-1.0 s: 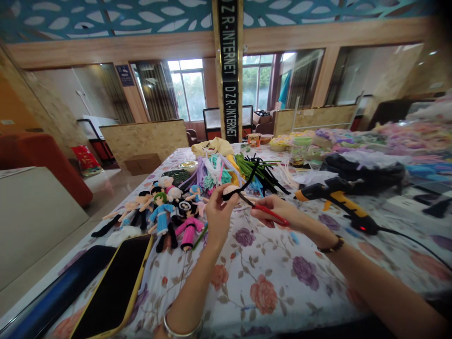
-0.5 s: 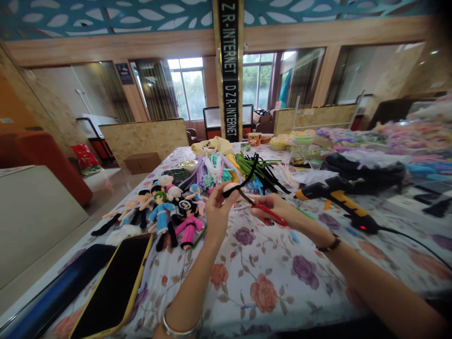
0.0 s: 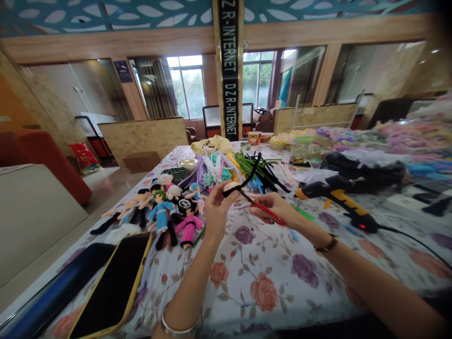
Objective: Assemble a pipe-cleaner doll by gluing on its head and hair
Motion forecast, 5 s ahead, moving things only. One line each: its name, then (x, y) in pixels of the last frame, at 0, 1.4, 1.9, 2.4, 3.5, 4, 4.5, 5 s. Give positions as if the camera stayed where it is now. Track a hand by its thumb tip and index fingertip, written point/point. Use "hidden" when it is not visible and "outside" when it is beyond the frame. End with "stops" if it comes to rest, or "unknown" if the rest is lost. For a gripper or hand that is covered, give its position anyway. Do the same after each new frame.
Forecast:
cream pipe-cleaner doll with black hair strip: (232, 191) (232, 196) (232, 197) (231, 197) (233, 196) (236, 197) (237, 196) (243, 197)
red-handled scissors: (261, 207) (253, 215) (248, 216) (247, 216) (254, 212) (273, 198) (281, 218) (281, 224)
left hand: (237, 192)/(230, 182) (237, 196)/(232, 188) (237, 196)/(232, 189) (237, 197)/(232, 189) (237, 192)/(232, 185) (236, 192)/(231, 185) (238, 194)/(233, 185) (247, 197)/(242, 187)
right hand: (248, 212)/(259, 216) (249, 218)/(250, 229) (246, 222)/(247, 232) (245, 222)/(246, 231) (250, 206)/(248, 220) (264, 191)/(271, 208) (281, 222)/(291, 224) (258, 194)/(250, 186)

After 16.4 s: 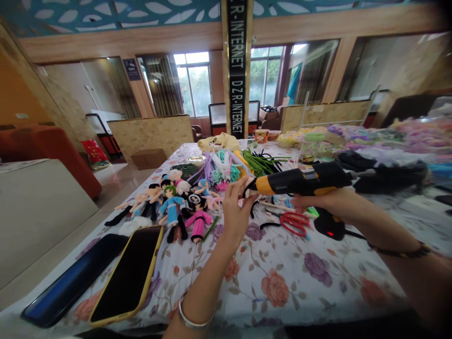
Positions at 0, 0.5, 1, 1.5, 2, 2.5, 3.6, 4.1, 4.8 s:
black and yellow hot glue gun: (310, 180) (311, 179) (313, 177) (316, 174) (318, 174) (319, 173) (324, 171) stops
right hand: (291, 202)/(298, 205) (294, 203)/(303, 207) (295, 200)/(305, 207) (295, 196)/(307, 204) (297, 195)/(310, 204) (298, 195)/(311, 203) (301, 192)/(317, 201) (300, 190)/(319, 201) (304, 193)/(320, 201)

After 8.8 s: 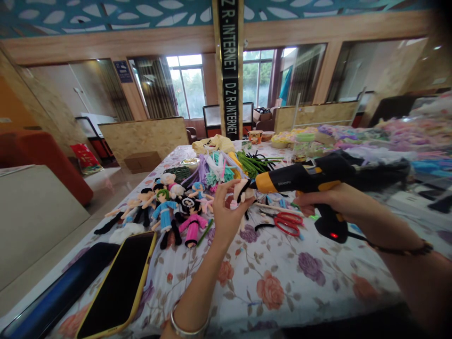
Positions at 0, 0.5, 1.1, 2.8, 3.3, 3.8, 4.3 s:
cream pipe-cleaner doll with black hair strip: (243, 195) (242, 195) (241, 194) (233, 190) (233, 192) (236, 199) (230, 204)
black and yellow hot glue gun: (311, 177) (309, 179) (308, 180) hidden hidden (334, 185) (334, 185)
left hand: (255, 199)/(241, 182) (254, 199)/(241, 182) (254, 199)/(241, 182) (233, 186)/(222, 181) (233, 184)/(222, 184) (239, 196)/(226, 188) (232, 205)/(221, 193)

